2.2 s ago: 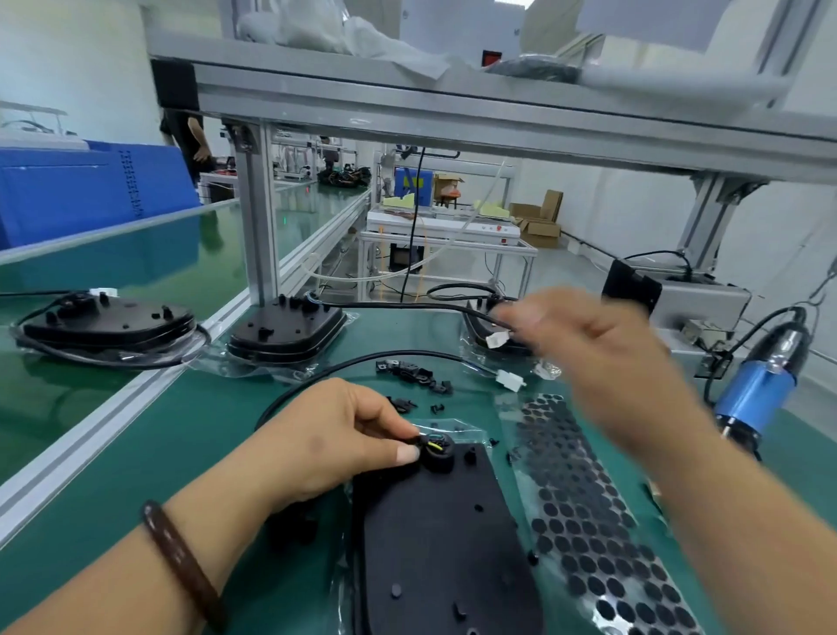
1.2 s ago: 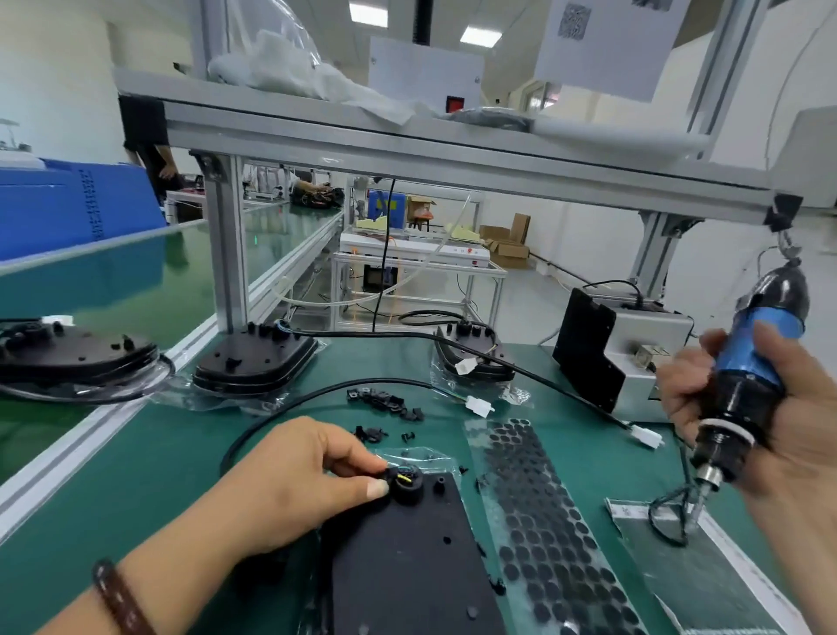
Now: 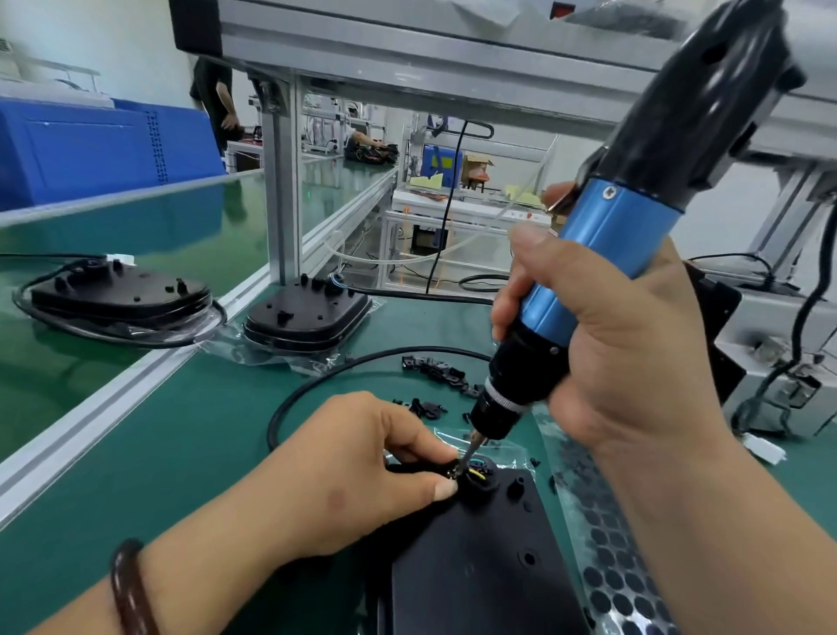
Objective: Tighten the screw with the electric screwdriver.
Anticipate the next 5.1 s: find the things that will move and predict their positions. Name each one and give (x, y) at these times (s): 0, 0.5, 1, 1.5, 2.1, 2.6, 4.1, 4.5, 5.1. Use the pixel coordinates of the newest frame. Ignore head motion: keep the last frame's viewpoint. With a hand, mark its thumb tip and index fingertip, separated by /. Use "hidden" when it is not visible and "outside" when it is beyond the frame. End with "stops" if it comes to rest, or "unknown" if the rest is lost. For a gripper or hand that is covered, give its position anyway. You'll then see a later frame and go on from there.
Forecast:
blue and black electric screwdriver: (608, 249) (609, 257) (584, 254) (582, 272) hidden hidden hidden hidden hidden
black plastic base: (477, 563) (472, 564) (473, 573) (461, 582) (476, 585) (471, 585) (436, 599) (430, 601) (451, 570)
left hand: (464, 485)/(476, 454) (463, 487)/(472, 455) (460, 492)/(462, 480) (459, 501)/(465, 469) (463, 502)/(466, 458) (460, 502)/(465, 459) (462, 501)/(471, 463) (460, 502)/(466, 465) (468, 497)/(485, 445)
right hand: (511, 239)/(541, 219) (504, 238)/(533, 212) (464, 250)/(495, 206) (448, 271)/(474, 221) (452, 275)/(467, 212) (455, 281)/(471, 215) (449, 297)/(471, 228) (445, 305)/(463, 239) outside

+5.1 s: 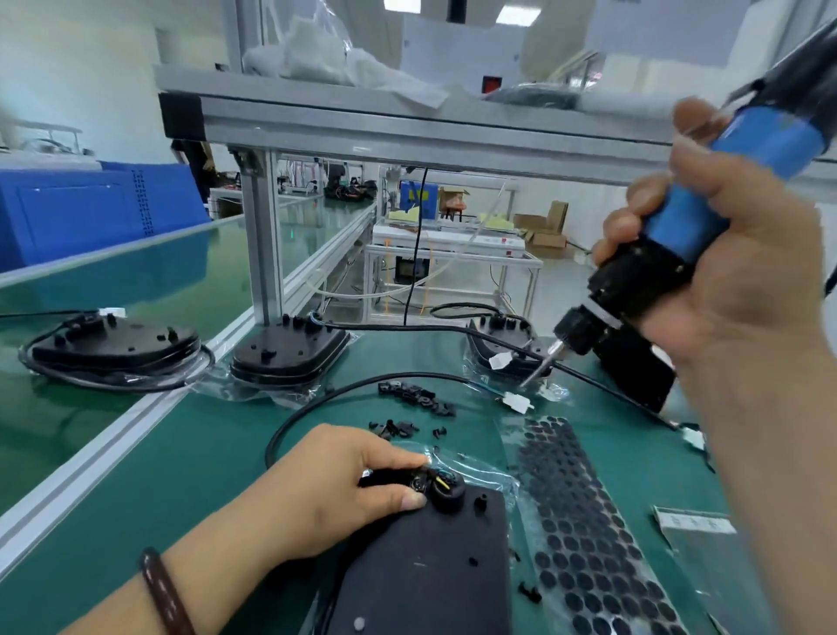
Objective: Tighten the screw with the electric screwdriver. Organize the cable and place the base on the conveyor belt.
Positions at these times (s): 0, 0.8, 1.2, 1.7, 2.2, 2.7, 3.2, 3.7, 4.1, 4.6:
blue and black electric screwdriver: (719, 190) (749, 413) (749, 414) (753, 423) (800, 434) stops
black plastic base: (425, 570) (434, 577) (437, 570) (471, 538) stops
clear sheet of black dot stickers: (582, 524) (582, 524) (582, 524) (582, 524) (558, 506) (584, 525) (585, 518) (591, 522) (605, 516) (630, 509)
left hand: (429, 497)/(442, 451) (432, 470)/(409, 492) (433, 470)/(414, 486) (425, 415)/(438, 414) (501, 414)/(526, 425) (514, 448)/(528, 438) (524, 440)/(523, 399) (535, 437)/(500, 366) (533, 397)/(526, 359) (507, 399)/(519, 367)
right hand: (656, 159)/(670, 123) (713, 368)/(708, 385) (719, 362)/(709, 375) (764, 353)/(777, 358) (554, 455)/(549, 465) (537, 436)/(530, 448) (537, 427)/(532, 443) (543, 428)/(540, 444) (558, 413)/(553, 432) (573, 392)/(562, 390)

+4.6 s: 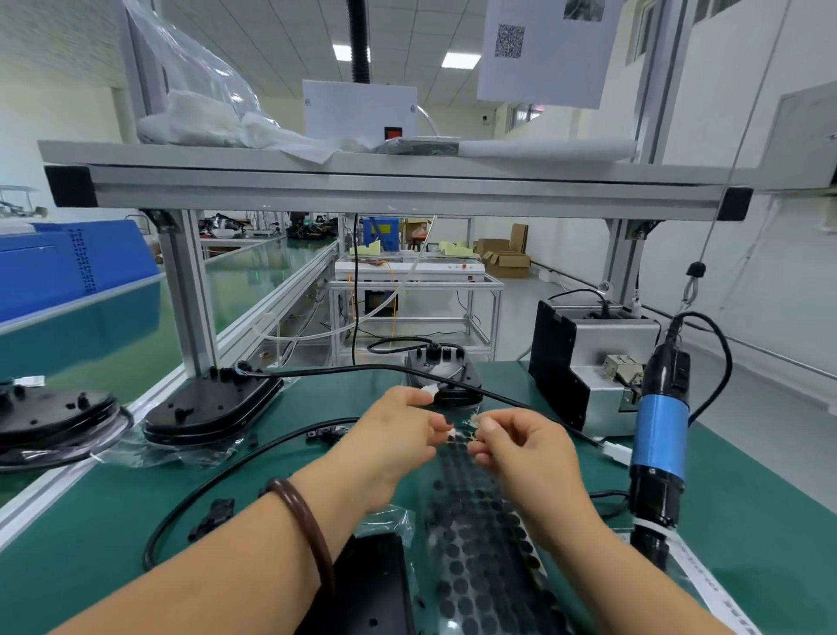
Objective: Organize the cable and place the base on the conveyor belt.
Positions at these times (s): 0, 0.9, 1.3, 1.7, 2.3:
clear sheet of black dot stickers: (484, 543) outside stops
left hand: (417, 435)/(431, 400) (381, 437)/(406, 385) (306, 558)/(321, 531) (299, 622)/(296, 612) (297, 630)/(299, 616)
right hand: (481, 421)/(469, 420) (468, 413)/(468, 426) (366, 622)/(369, 627) (366, 608)/(378, 632) (359, 612)/(375, 630)

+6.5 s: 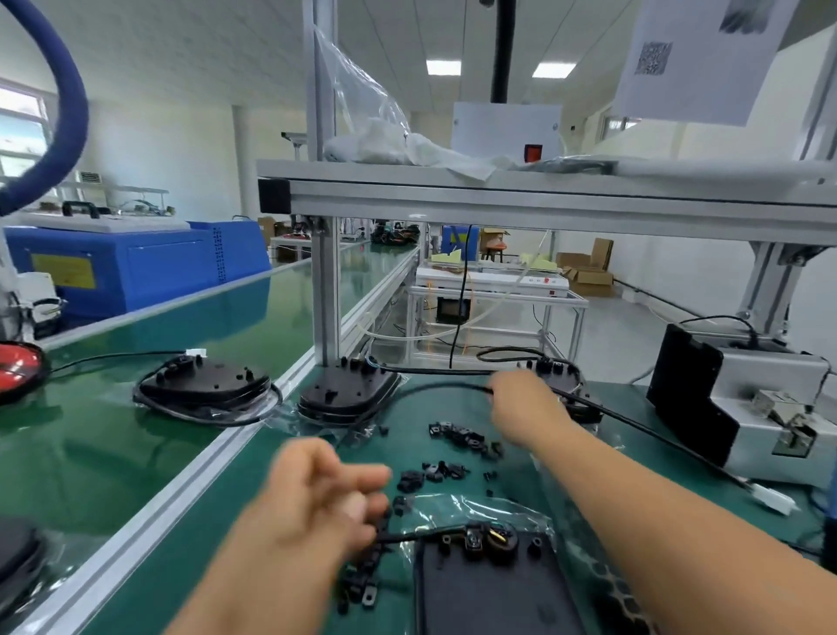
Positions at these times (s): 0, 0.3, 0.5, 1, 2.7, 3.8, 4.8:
black plastic base: (490, 592) (490, 592) (490, 592) (489, 624) hidden (102, 461) (102, 461)
black cable with white connector: (399, 390) (388, 399) outside (381, 600) hidden (119, 495) hidden
black cable with white connector: (575, 399) (575, 399) (575, 399) (575, 399) (575, 399) hidden (414, 268)
left hand: (372, 507)/(352, 465) (262, 378)/(279, 404) (357, 442)/(377, 443) outside/(374, 588) unknown
right hand: (504, 392)/(497, 403) (603, 350)/(585, 358) (681, 467)/(732, 500) (525, 506)/(527, 470) unknown

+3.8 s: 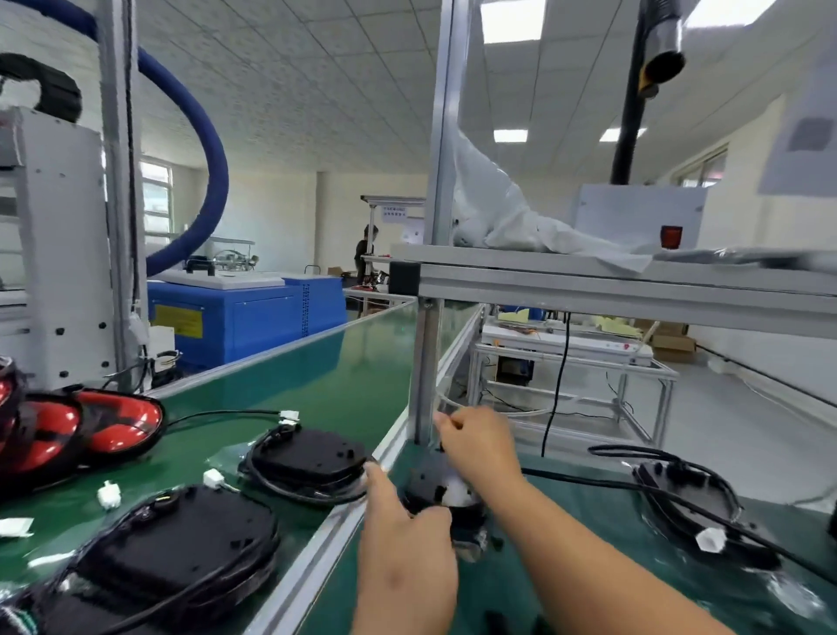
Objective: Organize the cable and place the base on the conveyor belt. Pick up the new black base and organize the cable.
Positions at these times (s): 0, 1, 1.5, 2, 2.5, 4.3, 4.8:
black plastic base: (445, 487) (451, 488) (449, 460) (540, 555) outside stops
black cable with white connector: hidden (536, 354) (451, 338) (541, 383) (729, 478) (667, 327) (714, 396)

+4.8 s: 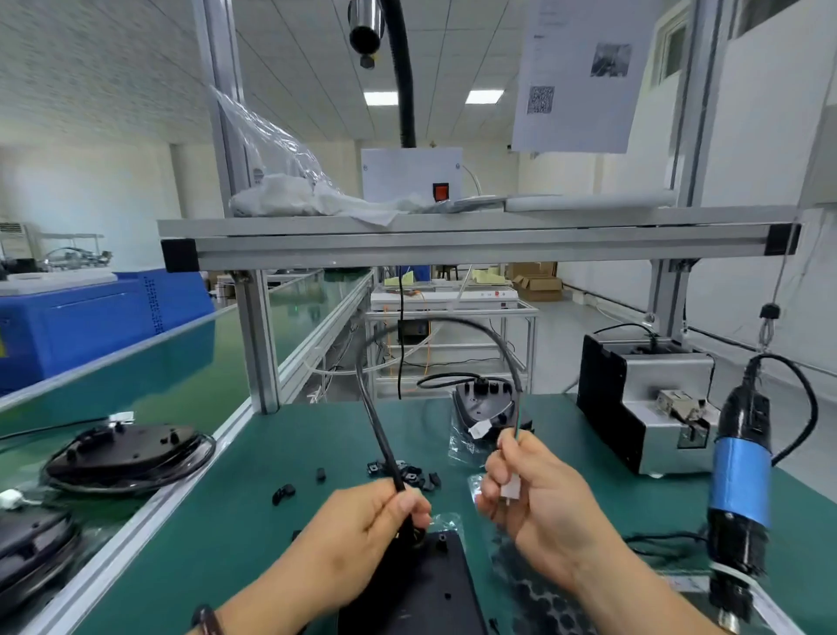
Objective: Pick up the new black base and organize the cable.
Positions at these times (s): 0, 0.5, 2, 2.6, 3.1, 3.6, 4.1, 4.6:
black cable with white connector: (425, 318) (384, 414) (347, 471) (338, 451) (343, 455) (380, 458) (369, 454) (371, 453)
small black cable clip: hidden hidden hidden hidden (392, 487) (396, 482) (400, 476) (405, 469)
left hand: (417, 489)/(437, 499) (445, 494)/(439, 523) (382, 509)/(340, 521) (406, 568)/(418, 526) (397, 565)/(414, 527) (422, 530)/(438, 518) (419, 554)/(444, 544) (408, 469)/(425, 490)
right hand: (495, 438)/(498, 451) (402, 455)/(418, 469) (402, 557)/(393, 545) (405, 483)/(395, 481) (381, 496)/(391, 484) (402, 526)/(410, 528) (394, 529)/(409, 539) (406, 480)/(393, 460)

